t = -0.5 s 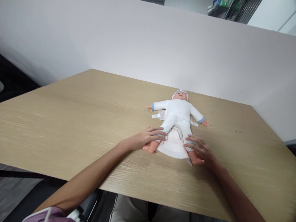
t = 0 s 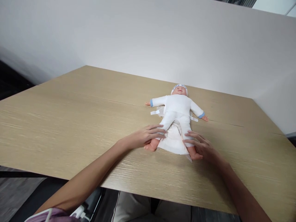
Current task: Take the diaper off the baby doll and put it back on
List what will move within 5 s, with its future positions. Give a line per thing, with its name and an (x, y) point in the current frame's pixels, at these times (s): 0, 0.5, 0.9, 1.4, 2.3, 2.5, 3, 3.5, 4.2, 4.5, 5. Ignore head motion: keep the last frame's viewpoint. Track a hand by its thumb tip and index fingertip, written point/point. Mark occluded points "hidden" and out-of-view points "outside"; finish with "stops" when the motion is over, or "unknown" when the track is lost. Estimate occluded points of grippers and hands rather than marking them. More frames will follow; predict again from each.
baby doll in white outfit: (177, 110) (177, 120) stops
white disposable diaper: (174, 137) (174, 137) (177, 128) (177, 119) (178, 132) (177, 132) (176, 133) (177, 132) (174, 132) stops
left hand: (155, 141)/(167, 139) (165, 151)/(168, 135) (171, 125)/(170, 123) (174, 105)/(173, 111) (191, 124)/(189, 121) (187, 125)/(188, 119) (190, 129)/(188, 118) (183, 121)/(184, 112) (155, 124)/(149, 125) (154, 116)/(148, 123) (171, 115)/(170, 123)
right hand: (192, 145)/(184, 142) (180, 153)/(180, 136) (189, 130)/(186, 129) (187, 109)/(184, 110) (195, 129)/(198, 132) (195, 130)/(200, 136) (186, 118)/(188, 124) (186, 135)/(184, 123) (172, 120)/(172, 122) (169, 119)/(170, 119) (166, 123)/(172, 123)

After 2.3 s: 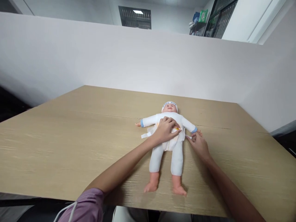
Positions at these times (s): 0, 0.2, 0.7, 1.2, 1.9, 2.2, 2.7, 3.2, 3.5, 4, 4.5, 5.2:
white disposable diaper: (170, 139) (169, 140) (168, 141) (168, 139) (167, 140) (167, 140) (167, 142) (167, 139) (164, 138) (169, 136) stops
left hand: (181, 131)/(179, 128) (178, 132)/(178, 127) (181, 136)/(178, 126) (173, 128)/(174, 120) (149, 135)/(143, 136) (147, 126)/(142, 134) (162, 124)/(162, 132) (161, 127)/(155, 129) (160, 138)/(157, 137) (166, 150)/(161, 146) (166, 149)/(162, 149) (164, 148)/(158, 142)
right hand: (187, 135)/(191, 138) (187, 137)/(192, 142) (176, 126)/(179, 131) (177, 141)/(174, 131) (163, 128)/(163, 130) (161, 128)/(163, 128) (158, 132)/(164, 131) (166, 126)/(168, 127) (163, 134)/(167, 138) (172, 150)/(174, 153) (169, 153)/(169, 149) (174, 148)/(178, 146)

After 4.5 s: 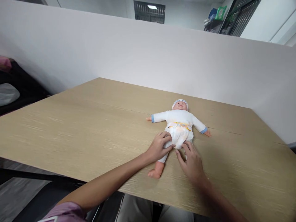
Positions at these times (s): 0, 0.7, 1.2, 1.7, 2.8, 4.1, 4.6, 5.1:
baby doll in white outfit: (179, 126) (179, 126) (179, 126) (179, 126) (179, 126) outside outside outside
white disposable diaper: (179, 134) (178, 136) (177, 136) (177, 136) (178, 135) outside outside outside
left hand: (175, 146)/(171, 146) (174, 145)/(168, 139) (173, 143)/(170, 143) (173, 140)/(171, 141) (162, 127)/(161, 122) outside outside outside
right hand: (178, 151)/(178, 147) (184, 146)/(188, 145) (182, 146)/(184, 146) (180, 146)/(182, 149) (198, 133)/(199, 128) outside/(194, 219) outside/(176, 209) outside

